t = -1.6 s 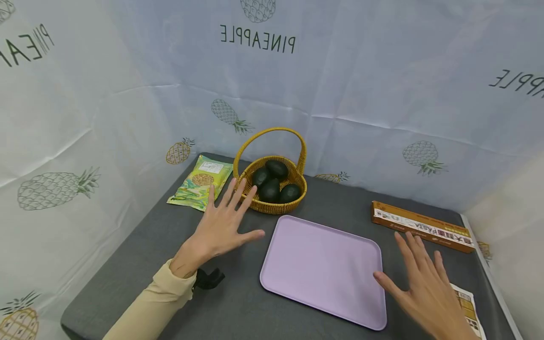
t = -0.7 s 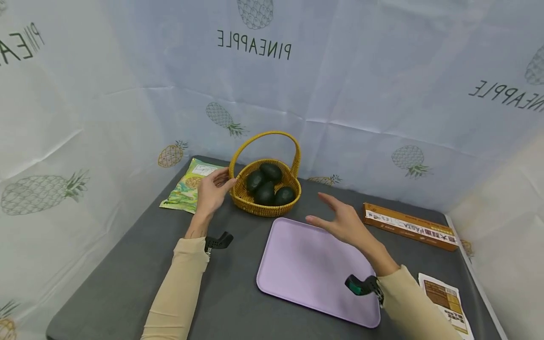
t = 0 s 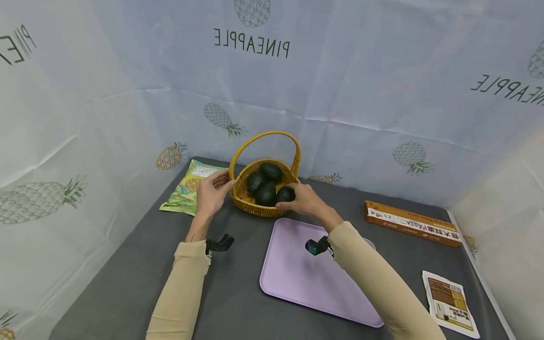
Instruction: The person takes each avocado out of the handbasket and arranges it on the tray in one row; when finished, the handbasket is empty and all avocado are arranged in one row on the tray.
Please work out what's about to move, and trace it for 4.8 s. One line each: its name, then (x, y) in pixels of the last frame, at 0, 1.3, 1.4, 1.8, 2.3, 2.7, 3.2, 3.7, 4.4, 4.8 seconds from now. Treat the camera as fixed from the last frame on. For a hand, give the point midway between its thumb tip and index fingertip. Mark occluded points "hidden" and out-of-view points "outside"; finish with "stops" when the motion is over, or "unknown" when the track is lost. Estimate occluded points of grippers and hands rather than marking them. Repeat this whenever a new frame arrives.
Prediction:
dark green avocado: (286, 195) (283, 191) (285, 189) (294, 192) (295, 236) (289, 248) stops
right hand: (280, 197) (278, 194) (280, 191) (290, 194) (291, 238) (285, 252) (284, 252) (284, 249) (277, 191) (272, 192)

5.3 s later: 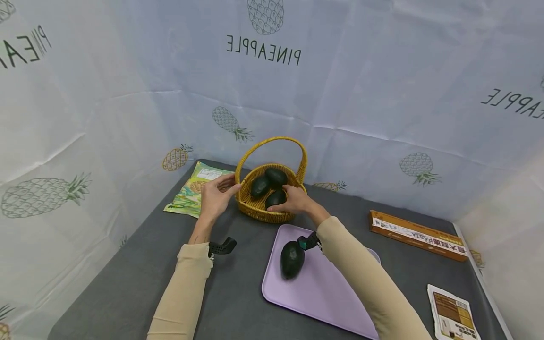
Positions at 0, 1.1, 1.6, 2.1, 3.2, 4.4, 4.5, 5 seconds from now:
dark green avocado: (275, 200) (281, 196) (309, 224) (322, 261) (319, 268) stops
right hand: (276, 198) (281, 194) (309, 222) (323, 263) (319, 270) (281, 186) (277, 183) (270, 184)

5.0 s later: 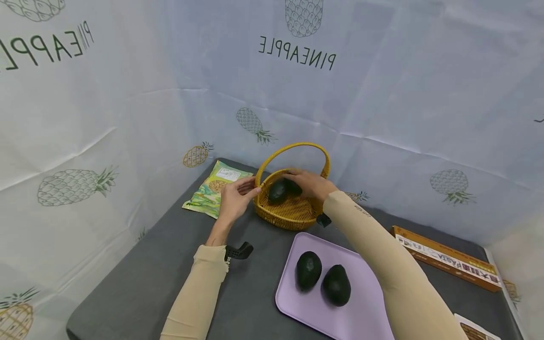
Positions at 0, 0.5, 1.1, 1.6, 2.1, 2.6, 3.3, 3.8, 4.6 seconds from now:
dark green avocado: (292, 186) (301, 198) (311, 197) (356, 222) (377, 269) (373, 287) (370, 292) stops
right hand: (290, 188) (297, 197) (309, 196) (353, 221) (375, 269) (373, 288) (370, 293) unknown

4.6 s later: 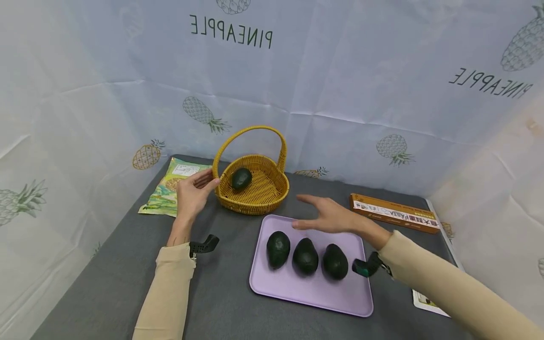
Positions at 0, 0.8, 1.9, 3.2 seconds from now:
dark green avocado: (241, 178) (238, 177) (263, 172) (365, 251)
right hand: (295, 211) (234, 177) (258, 174) (361, 255)

